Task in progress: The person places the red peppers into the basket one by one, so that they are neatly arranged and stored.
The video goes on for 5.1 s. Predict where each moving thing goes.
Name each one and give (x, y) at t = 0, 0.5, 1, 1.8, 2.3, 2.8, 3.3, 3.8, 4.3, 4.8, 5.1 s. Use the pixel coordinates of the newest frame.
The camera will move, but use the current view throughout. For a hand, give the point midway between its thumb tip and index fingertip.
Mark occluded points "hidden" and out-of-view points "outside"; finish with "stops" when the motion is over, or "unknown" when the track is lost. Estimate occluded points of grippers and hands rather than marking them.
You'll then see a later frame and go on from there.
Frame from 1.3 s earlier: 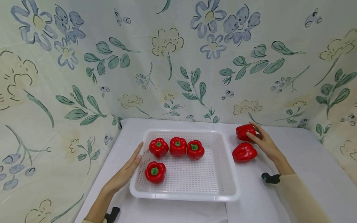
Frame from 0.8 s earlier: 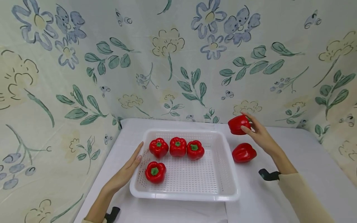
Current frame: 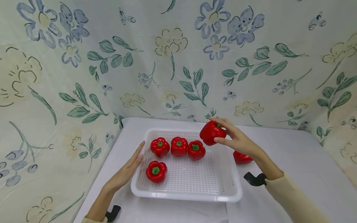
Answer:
red bell pepper: (212, 133) (203, 143) (191, 147) (179, 161) (178, 166) (178, 168) (177, 170) stops
right hand: (215, 130) (204, 140) (191, 146) (180, 161) (180, 165) (180, 168) (179, 171) (179, 170) (183, 168) (214, 147) (248, 137)

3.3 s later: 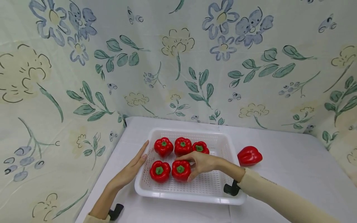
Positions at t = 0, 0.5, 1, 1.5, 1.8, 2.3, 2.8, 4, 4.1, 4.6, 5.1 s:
red bell pepper: (249, 156) (249, 156) (249, 156) (249, 156) (249, 156) (249, 156) (249, 156) (254, 152) (253, 150) (249, 144) (229, 146)
right hand: (183, 171) (183, 170) (187, 168) (220, 148) (254, 139) (264, 151) (258, 153) (256, 147) (255, 145) (250, 139) (229, 146)

